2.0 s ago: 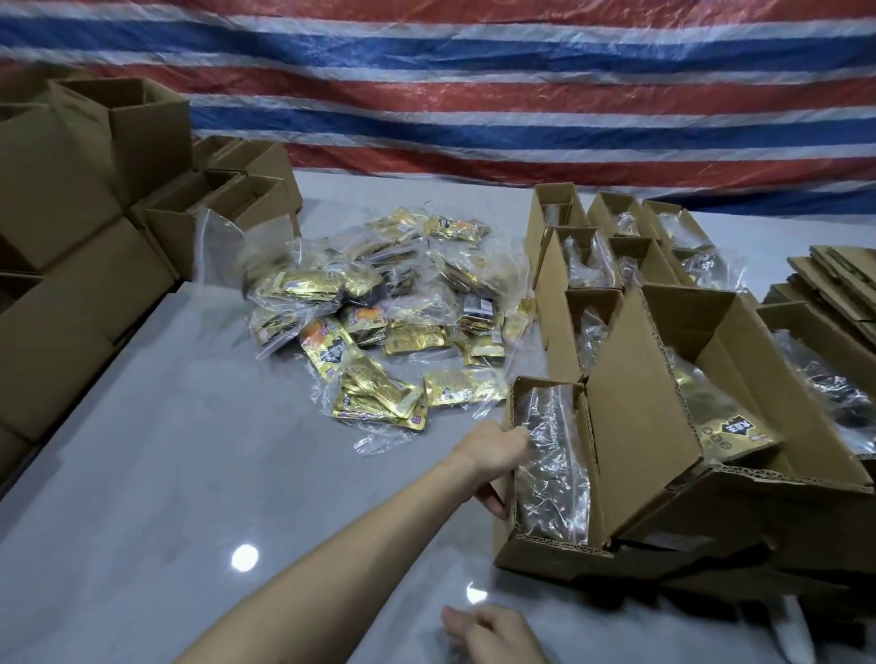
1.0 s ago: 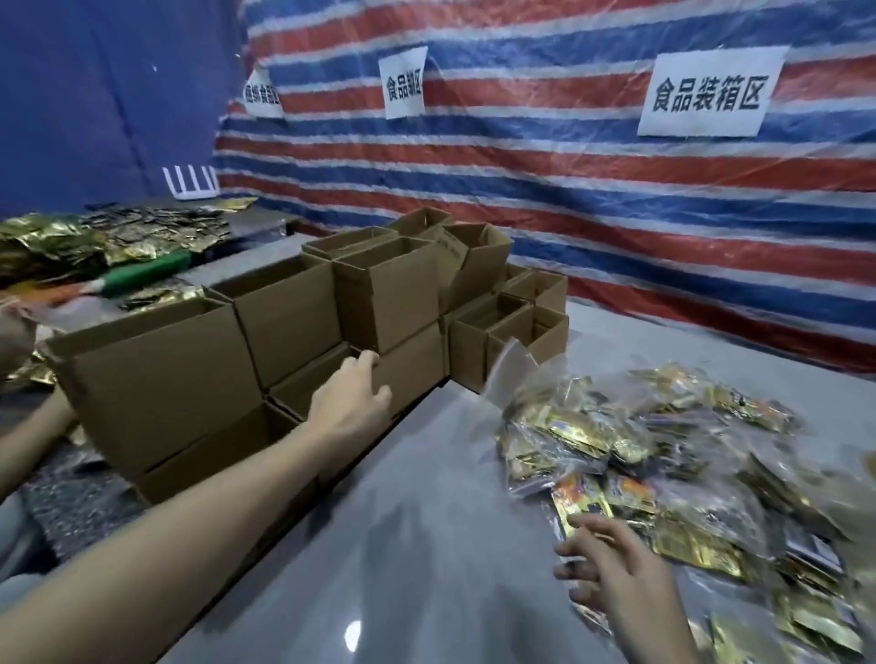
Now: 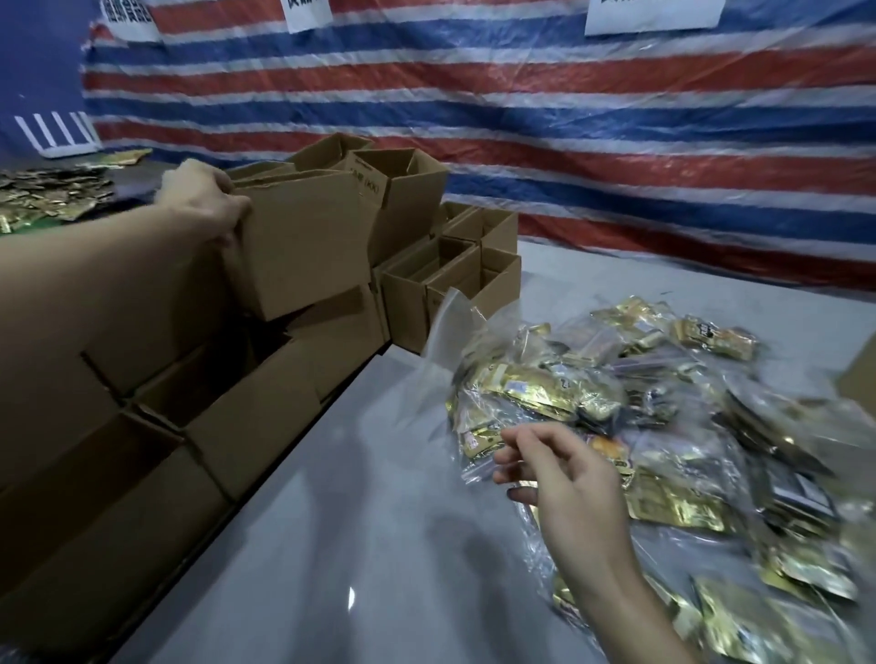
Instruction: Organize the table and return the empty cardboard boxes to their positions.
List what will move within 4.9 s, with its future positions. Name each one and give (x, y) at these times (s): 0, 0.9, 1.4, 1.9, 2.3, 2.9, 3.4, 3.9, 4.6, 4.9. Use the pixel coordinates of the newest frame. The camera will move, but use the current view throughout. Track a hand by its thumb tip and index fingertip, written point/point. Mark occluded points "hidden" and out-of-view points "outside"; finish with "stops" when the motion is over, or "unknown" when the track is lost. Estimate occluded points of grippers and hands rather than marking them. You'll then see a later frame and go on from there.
small open cardboard box: (296, 242) (593, 648) outside outside outside outside outside outside outside outside
clear bag of gold snack packets: (630, 602) (630, 602) (630, 602) (632, 598) (629, 595) (595, 601) (578, 614) (549, 630) outside outside
left hand: (245, 198)/(239, 201) outside outside (574, 564)/(554, 536) (603, 568)/(559, 555) (530, 607)/(538, 596) (611, 641)/(615, 586) (619, 658)/(613, 626) outside outside
right hand: (516, 434)/(500, 444) outside outside outside outside outside outside outside outside outside

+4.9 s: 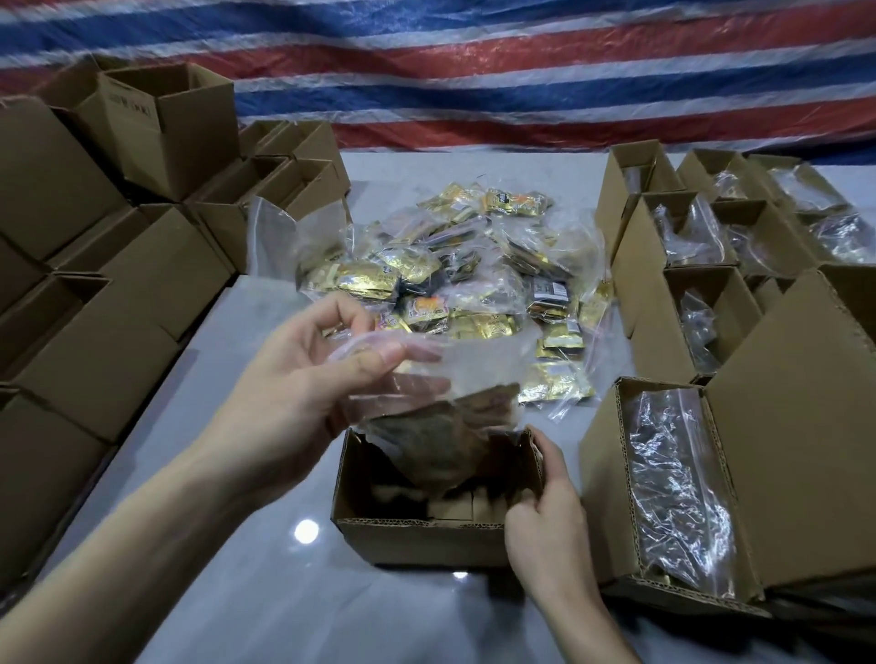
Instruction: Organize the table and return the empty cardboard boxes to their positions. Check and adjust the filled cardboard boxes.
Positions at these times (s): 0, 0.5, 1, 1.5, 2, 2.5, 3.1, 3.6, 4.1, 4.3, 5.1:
small open cardboard box: (433, 513) (381, 518) (431, 514) (434, 501) (450, 501) (444, 505) (461, 502) (452, 493) (444, 496) (445, 497) (443, 515)
clear bag of gold snack packets: (438, 418) (440, 470) (439, 422) (457, 501) (470, 511) (449, 509) stops
clear bag of gold snack packets: (541, 381) (541, 381) (541, 381) (541, 381) (541, 381) (541, 381) (558, 383) (550, 368) (515, 359) (507, 308) (533, 363)
left hand: (401, 355)/(366, 345) (404, 379)/(365, 370) (414, 333)/(374, 323) (438, 489)/(432, 477) (449, 487)/(451, 472) (510, 376)/(507, 373) (553, 400)/(574, 371) (498, 324)/(501, 333) (467, 300)/(488, 309) (442, 247)/(465, 258) (429, 270)/(466, 276)
right hand: (523, 509)/(517, 424) (502, 488)/(511, 432) (522, 505)/(512, 425) (524, 517)/(511, 429) (531, 499)/(517, 448) (520, 514)/(517, 453) (527, 506)/(518, 445) (528, 510)/(521, 443) (522, 503)/(520, 447) (510, 483)/(517, 447) (530, 443)/(523, 455)

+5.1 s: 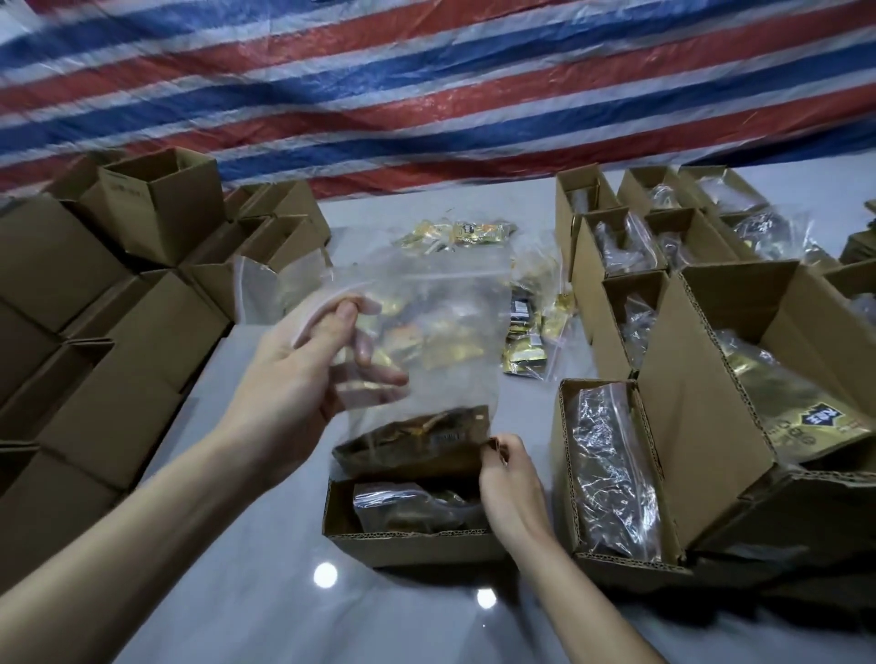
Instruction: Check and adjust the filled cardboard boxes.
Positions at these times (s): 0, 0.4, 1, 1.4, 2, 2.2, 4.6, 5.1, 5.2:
small open cardboard box: (413, 518) (417, 513) (422, 510) (417, 503) (420, 494) (431, 449) hidden hidden hidden
clear bag of gold snack packets: (418, 370) (421, 491) (437, 477) (450, 492) (577, 337) stops
left hand: (355, 308)/(383, 309) (390, 435)/(403, 451) (410, 494)/(428, 462) (426, 504)/(433, 497) (412, 510)/(388, 555) (402, 469)/(383, 534) unknown
right hand: (487, 445)/(481, 457) (492, 444)/(483, 458) (489, 440)/(481, 451) (482, 441)/(476, 449) (497, 500)/(493, 451) (483, 496)/(502, 458) unknown

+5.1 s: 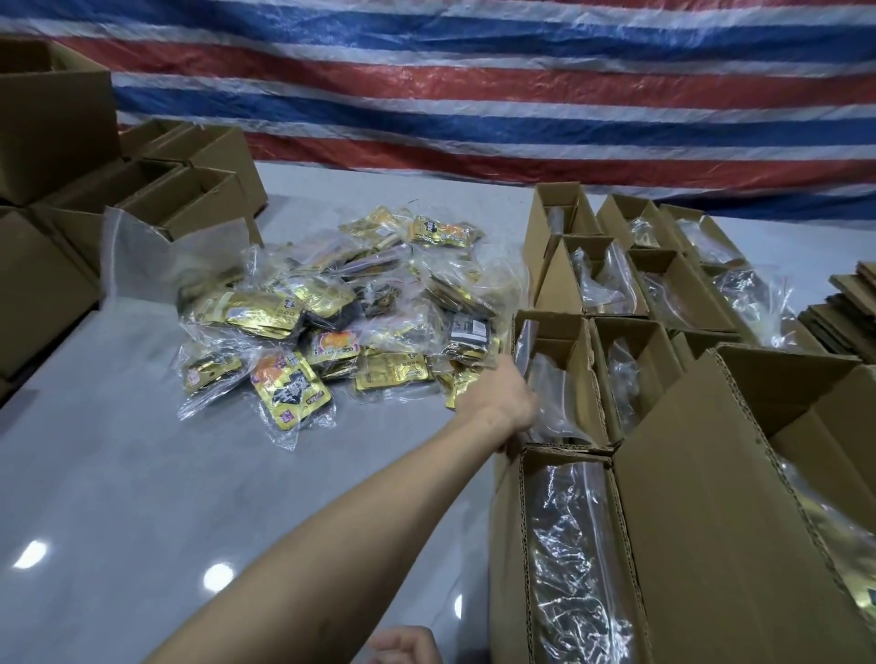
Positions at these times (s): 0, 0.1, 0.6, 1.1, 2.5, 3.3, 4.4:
small open cardboard box: hidden hidden outside outside outside (284, 542) (217, 510)
clear bag of gold snack packets: (178, 264) (178, 264) (178, 264) (178, 264) (178, 264) (178, 264) (90, 206)

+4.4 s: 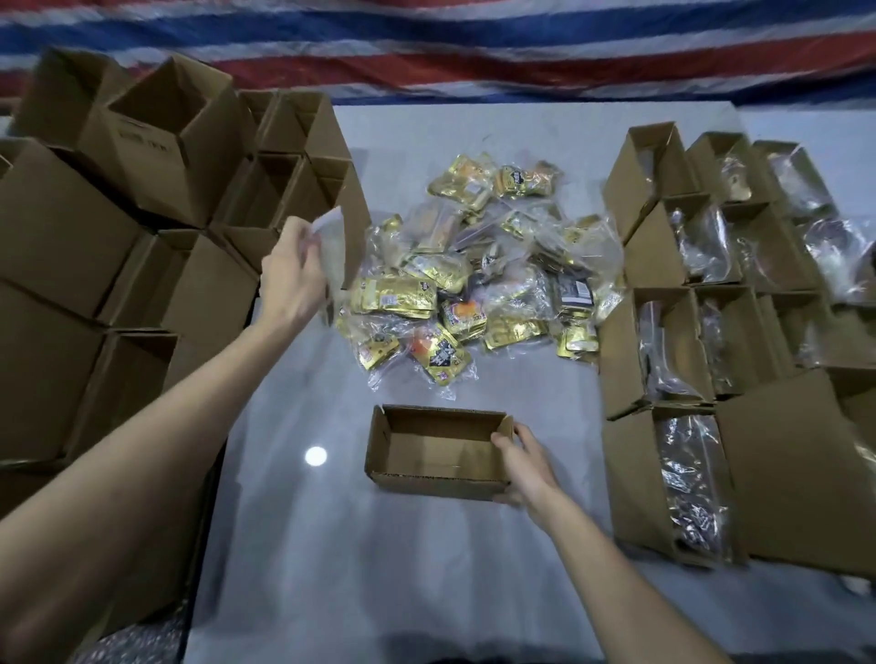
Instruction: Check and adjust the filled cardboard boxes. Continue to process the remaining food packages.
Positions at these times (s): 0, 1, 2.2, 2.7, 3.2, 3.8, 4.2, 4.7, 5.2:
small open cardboard box: (438, 452) (430, 472) (480, 466) (507, 410) (512, 401) (513, 394) (490, 428) (465, 487) (452, 505)
clear bag of gold snack packets: (328, 263) (457, 478) (504, 473) (514, 430) (483, 426) (483, 426) (483, 426) hidden hidden
clear bag of gold snack packets: (575, 249) (575, 249) (575, 249) (575, 249) (587, 253) (552, 270) (488, 309) (459, 428) (468, 498)
left hand: (311, 235)/(314, 247) (422, 459)/(447, 435) (490, 449)/(487, 438) (545, 382)/(546, 373) (610, 245)/(608, 205) (560, 241)/(563, 246) (469, 265)/(487, 268) (419, 439)/(429, 445) (424, 476)/(442, 493)
right hand: (495, 434)/(498, 422) (479, 440)/(477, 437) (554, 442)/(551, 432) (586, 394)/(585, 390) (592, 378)/(586, 378) (588, 374)/(583, 369) (563, 410)/(563, 402) (520, 485)/(513, 467) (505, 499)/(512, 481)

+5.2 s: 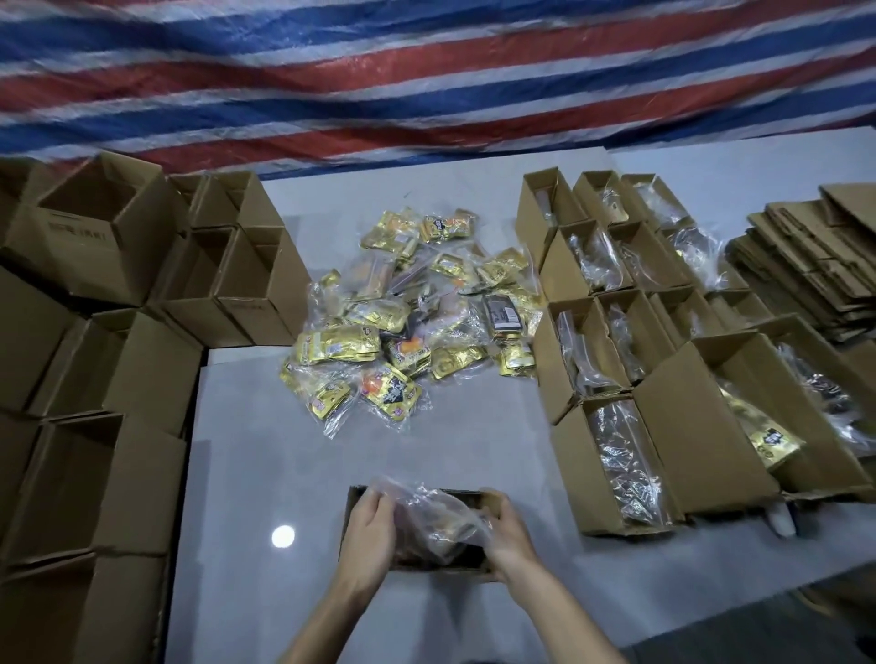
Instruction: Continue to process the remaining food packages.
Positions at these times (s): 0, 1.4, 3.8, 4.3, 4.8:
small open cardboard box: (422, 531) (412, 507) hidden hidden (657, 445)
clear bag of gold snack packets: (435, 520) (428, 496) (707, 439) stops
left hand: (387, 502)/(406, 513) (432, 507)/(428, 475) unknown
right hand: (469, 511)/(473, 494) (448, 489)/(461, 505) unknown

